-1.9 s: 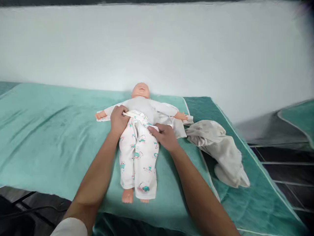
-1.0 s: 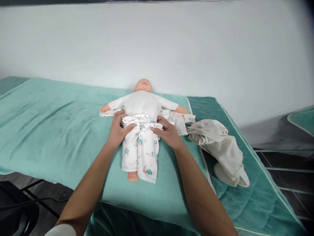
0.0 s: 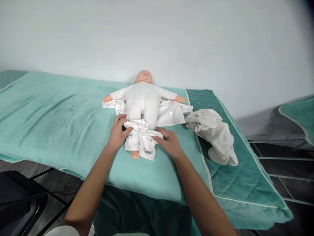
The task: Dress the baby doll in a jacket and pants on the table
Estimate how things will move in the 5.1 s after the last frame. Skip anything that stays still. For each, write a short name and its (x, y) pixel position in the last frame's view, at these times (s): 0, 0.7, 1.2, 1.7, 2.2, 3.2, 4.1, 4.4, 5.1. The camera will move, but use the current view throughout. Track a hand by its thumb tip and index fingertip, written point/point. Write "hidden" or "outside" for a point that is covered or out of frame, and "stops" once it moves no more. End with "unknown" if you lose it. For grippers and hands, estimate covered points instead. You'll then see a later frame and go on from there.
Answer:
baby doll with white cloth body: (143, 100) (143, 100) (143, 100) (143, 100) (143, 100) (144, 104) (77, 97) (75, 96) (75, 96)
white baby pants with teal print: (141, 138) (142, 148) (136, 186) (110, 171) (94, 158) (111, 151) (111, 151) (110, 152) (136, 147)
white baby jacket with teal print: (167, 111) (167, 111) (167, 111) (167, 111) (167, 111) (167, 111) (167, 111) (149, 112) (160, 144)
left hand: (130, 127)/(129, 124) (127, 152)/(126, 151) (103, 178)/(107, 163) unknown
right hand: (152, 135)/(158, 141) (147, 160)/(154, 152) (145, 194)/(159, 196) unknown

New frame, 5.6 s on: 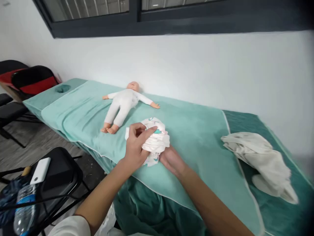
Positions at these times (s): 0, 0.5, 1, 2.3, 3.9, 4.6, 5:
white baby pants with teal print: (151, 139) (93, 145) (42, 169) hidden hidden hidden hidden
white baby jacket with teal print: (157, 139) (93, 146) (44, 167) hidden hidden hidden hidden
cream baby jacket with faint print: (258, 156) (258, 156) (258, 156) (272, 140) (241, 132) (225, 139) (241, 143)
cream baby pants with faint print: hidden hidden hidden hidden (285, 157) (240, 167) (281, 180)
left hand: (153, 140)/(156, 128) (90, 152)/(79, 148) (48, 174)/(45, 169) (214, 142)/(214, 134) (175, 121)/(184, 122) (189, 122)/(187, 120) (204, 127)/(198, 128)
right hand: (155, 140)/(146, 131) (115, 161)/(110, 147) (175, 172)/(168, 167) (246, 145)/(251, 138) outside (246, 173)/(254, 169) (263, 175)/(280, 171)

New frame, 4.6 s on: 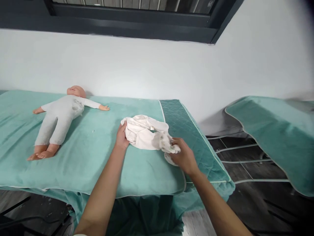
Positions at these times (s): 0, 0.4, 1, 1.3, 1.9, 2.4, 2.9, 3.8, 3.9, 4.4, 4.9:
cream baby jacket with faint print: (144, 132) (146, 133) (127, 148) (123, 132) (122, 138) (129, 151) (131, 134) (130, 125) (130, 126) (128, 125) (125, 128)
cream baby pants with faint print: (168, 146) (189, 144) (193, 148) stops
left hand: (128, 121)/(129, 119) (137, 123)/(137, 124) (110, 106)/(116, 107) (99, 115)/(100, 112) (104, 135)/(93, 136) (101, 133)/(94, 132) (115, 123)/(118, 120) (121, 114)/(118, 107) (121, 114)/(118, 109) (116, 136)/(114, 139) (92, 132)/(93, 129)
right hand: (170, 150)/(173, 145) (181, 145)/(188, 139) (124, 122)/(136, 119) (146, 112)/(145, 112) (159, 119)/(155, 119) (172, 124)/(166, 123) (133, 124)/(130, 119) (134, 115)/(139, 109) (134, 115)/(139, 111) (140, 138)/(142, 140) (136, 136)/(139, 140)

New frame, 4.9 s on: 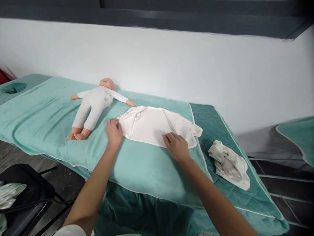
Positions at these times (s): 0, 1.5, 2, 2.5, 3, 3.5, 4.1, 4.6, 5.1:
cream baby jacket with faint print: (155, 126) (162, 134) (163, 134) (163, 134) (163, 134) (163, 134) (166, 133) (165, 133) (160, 133)
left hand: (119, 124)/(120, 121) (124, 115)/(124, 113) (144, 136)/(146, 131) (134, 133)/(137, 133) (125, 127)/(124, 126) (127, 128)/(128, 131) (148, 137)/(148, 136) (144, 129)/(144, 133) (132, 132)/(133, 128)
right hand: (164, 136)/(166, 141) (145, 115)/(144, 109) (147, 114)/(147, 109) (149, 114)/(148, 110) (140, 107)/(140, 104) (137, 111)/(138, 104) (150, 113)/(151, 108) (149, 109)/(149, 107) (139, 113)/(137, 109)

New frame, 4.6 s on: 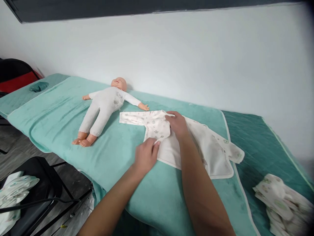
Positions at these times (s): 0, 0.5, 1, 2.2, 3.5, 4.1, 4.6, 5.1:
baby doll with white cloth body: (106, 102) (106, 102) (106, 102) (104, 101) (173, 131) (174, 136) (187, 142) (185, 141)
cream baby jacket with faint print: (182, 141) (175, 140) (167, 135) (187, 146) (187, 146) (153, 137) (157, 134) (156, 135)
left hand: (157, 143)/(156, 147) (141, 144)/(143, 141) (149, 150)/(149, 151) (91, 114)/(90, 111) (160, 130)/(160, 133) (149, 126)/(150, 123) (140, 116)/(139, 117) (136, 115)/(135, 117)
right hand: (165, 116)/(165, 113) (152, 120)/(150, 115) (179, 132)/(177, 121) (123, 93)/(131, 90) (180, 103)/(190, 96) (141, 115)/(143, 110) (148, 118)/(153, 117) (148, 120)/(154, 119)

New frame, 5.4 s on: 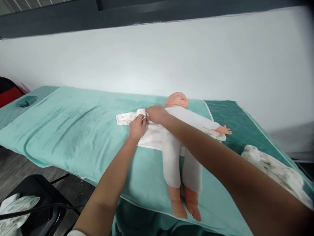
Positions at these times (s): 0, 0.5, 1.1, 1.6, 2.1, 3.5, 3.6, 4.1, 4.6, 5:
baby doll with white cloth body: (179, 131) (180, 128) (169, 125) (165, 125) (167, 125) (159, 121) (160, 121) (159, 121) (157, 121) (156, 121)
cream baby jacket with faint print: (154, 134) (154, 131) (165, 133) (164, 133) (166, 134) (163, 138) (163, 138) (163, 136) (165, 131) (166, 133)
left hand: (144, 118)/(144, 120) (146, 117)/(142, 115) (149, 113)/(149, 112) (142, 118)/(138, 117) (161, 114)/(160, 118) (194, 120)/(198, 118) (193, 117)/(197, 115) (188, 115)/(192, 113) (186, 116)/(187, 115) (185, 119)/(187, 114)
right hand: (145, 117)/(148, 115) (199, 116)/(198, 115) (188, 124)/(185, 113) (184, 127)/(181, 115) (184, 128)/(181, 116) (188, 132)/(181, 123) (192, 131)/(183, 123) (200, 127)/(206, 132) (248, 115)/(251, 125) (258, 113)/(247, 123)

